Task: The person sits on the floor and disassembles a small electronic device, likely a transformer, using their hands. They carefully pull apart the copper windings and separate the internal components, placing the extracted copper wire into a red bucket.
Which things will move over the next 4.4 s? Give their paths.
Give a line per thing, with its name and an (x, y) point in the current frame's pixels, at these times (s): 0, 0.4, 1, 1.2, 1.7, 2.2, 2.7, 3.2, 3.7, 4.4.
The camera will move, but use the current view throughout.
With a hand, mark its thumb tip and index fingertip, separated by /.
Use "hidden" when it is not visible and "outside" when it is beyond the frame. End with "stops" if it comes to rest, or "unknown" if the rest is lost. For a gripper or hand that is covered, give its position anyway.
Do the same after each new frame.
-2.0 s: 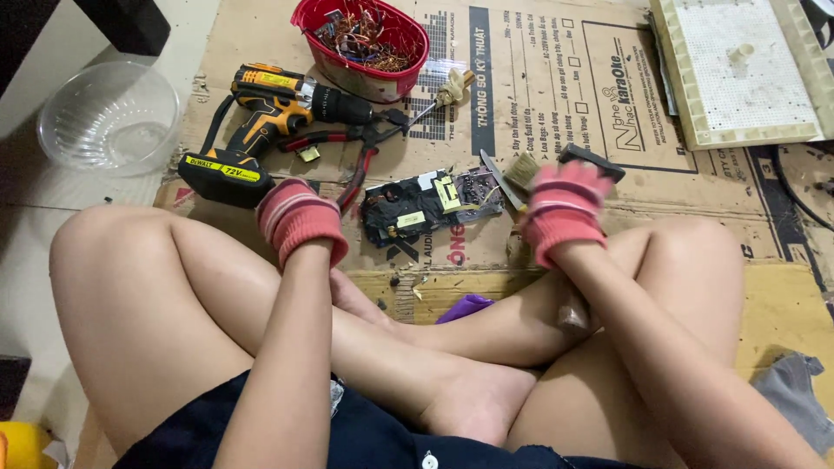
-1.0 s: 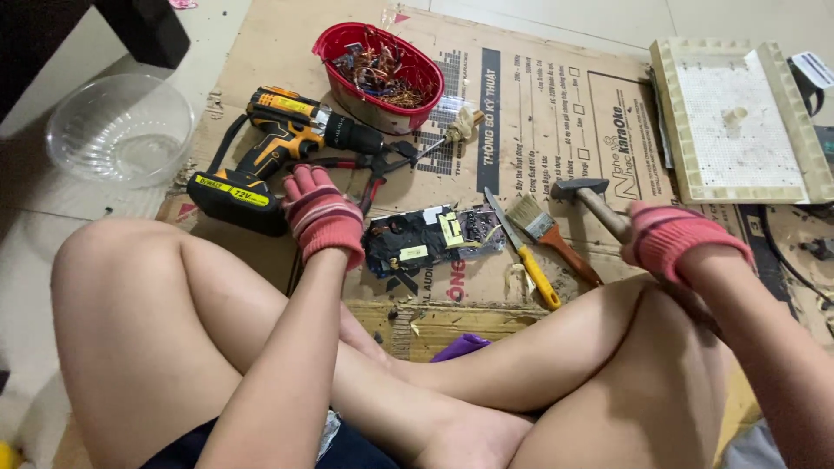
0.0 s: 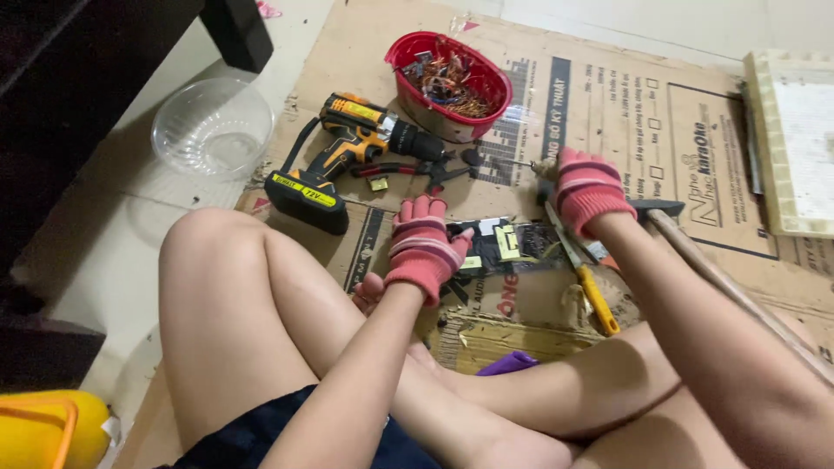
screwdriver with a pale handle: (543, 169) (567, 236) (572, 285) (565, 284) (572, 284) (541, 307) (547, 330) hidden hidden hidden
black circuit board with yellow transformers: (493, 245) (492, 248) (507, 259) (507, 257) (502, 244) (492, 266) (508, 280) (506, 275) (497, 266) (507, 266)
left hand: (468, 238)/(443, 210) (482, 292)/(464, 232) (491, 296)/(462, 246) (488, 298)/(458, 248) (502, 285)/(460, 234) (479, 295)/(464, 242) (489, 308)/(480, 254) (492, 304)/(483, 247) (489, 298)/(482, 247) (493, 292)/(480, 236)
right hand: (556, 186)/(560, 170) (573, 265)/(586, 239) (569, 300)/(573, 273) (552, 297)/(563, 275) (560, 300)/(569, 276) (524, 319)/(531, 301) (532, 329)/(540, 315) (521, 326)/(531, 313) (498, 305)/(511, 292) (497, 313)/(507, 302)

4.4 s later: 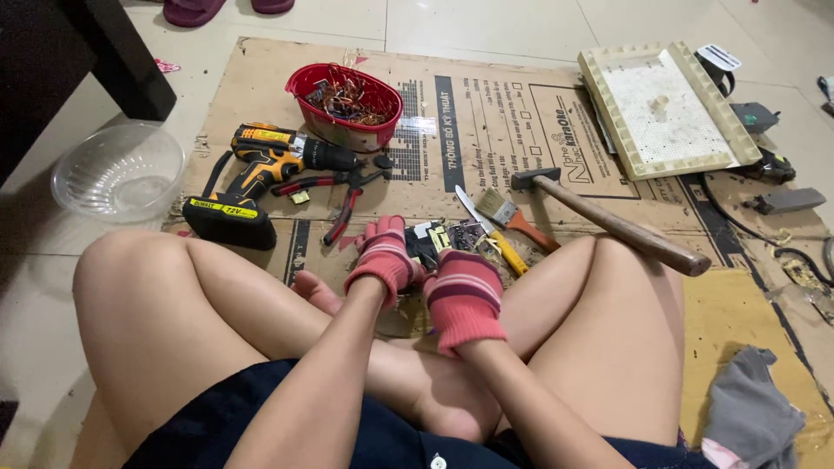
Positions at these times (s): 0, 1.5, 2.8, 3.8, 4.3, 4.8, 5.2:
screwdriver with a pale handle: hidden (446, 266) (430, 271) (428, 271) (461, 260) (456, 272) hidden
left hand: (421, 268)/(401, 223) (425, 270)/(399, 228) (427, 248)/(427, 244) (428, 209)/(422, 197) (421, 241)/(410, 203) (433, 270)/(408, 229) (429, 269)/(408, 229)
right hand: (424, 277)/(432, 269) (440, 276)/(441, 269) (426, 270)/(422, 273) (426, 275)/(425, 268) (449, 263)/(452, 250) (465, 270)/(455, 264) (466, 226)/(459, 222)

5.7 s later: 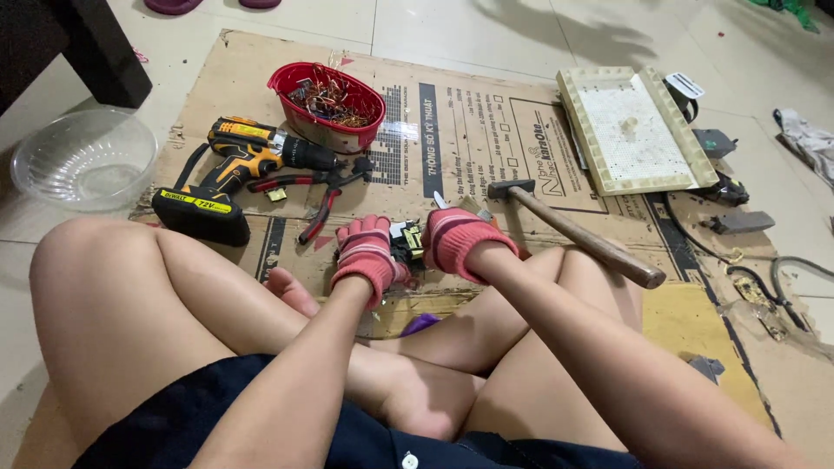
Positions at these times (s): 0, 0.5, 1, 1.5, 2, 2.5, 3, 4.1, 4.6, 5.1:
left hand: (402, 269)/(386, 231) (401, 268)/(385, 232) (403, 267)/(385, 230) (399, 254)/(405, 243) (397, 248)/(393, 243) (397, 257)/(388, 248) (395, 251)/(392, 249) (401, 275)/(381, 233) (405, 280)/(381, 231) (400, 273)/(380, 231)
right hand: (431, 226)/(428, 220) (432, 245)/(431, 238) (423, 271)/(416, 269) (415, 287)/(408, 283) (417, 280)/(411, 274) (418, 277)/(413, 269) (417, 273)/(413, 263) (421, 271)/(418, 257) (433, 279)/(424, 273) (422, 279)/(414, 271)

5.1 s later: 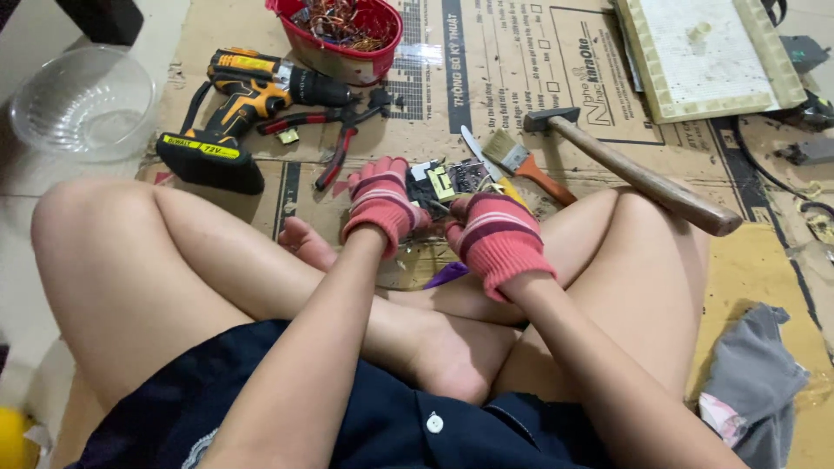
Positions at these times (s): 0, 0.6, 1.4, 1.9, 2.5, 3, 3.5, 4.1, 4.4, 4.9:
screwdriver with a pale handle: (451, 218) (445, 215) (437, 212) (440, 207) (443, 202) (445, 205) (450, 205) (444, 207) (433, 221) (429, 211)
left hand: (428, 219)/(405, 173) (424, 217)/(409, 171) (421, 210)/(406, 165) (427, 212)/(409, 166) (432, 198)/(403, 162) (377, 156)/(367, 132) (404, 172)/(389, 142) (402, 224)/(382, 170) (391, 225)/(374, 176) (382, 223)/(372, 178)
right hand: (453, 225)/(444, 216) (435, 223)/(431, 211) (412, 227)/(411, 212) (431, 218)/(431, 203) (439, 220)/(439, 206) (439, 215)/(443, 199) (446, 209)/(450, 194) (448, 216)/(443, 199) (430, 233)/(432, 219) (424, 221)/(428, 219)

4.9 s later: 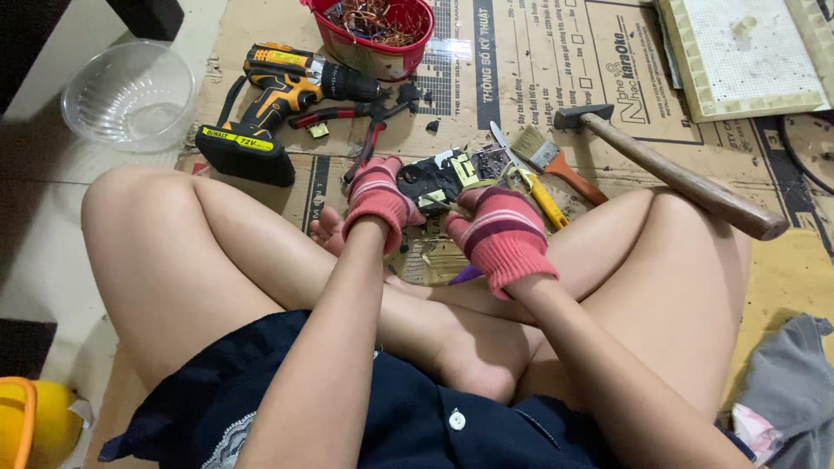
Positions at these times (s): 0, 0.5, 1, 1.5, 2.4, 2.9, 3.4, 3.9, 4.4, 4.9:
left hand: (407, 220)/(397, 175) (415, 217)/(407, 175) (418, 211)/(409, 174) (420, 210)/(410, 175) (423, 189)/(416, 164) (423, 183)/(414, 185) (423, 181)/(414, 185) (420, 167)/(412, 173) (390, 146)/(386, 158) (417, 191)/(402, 171)

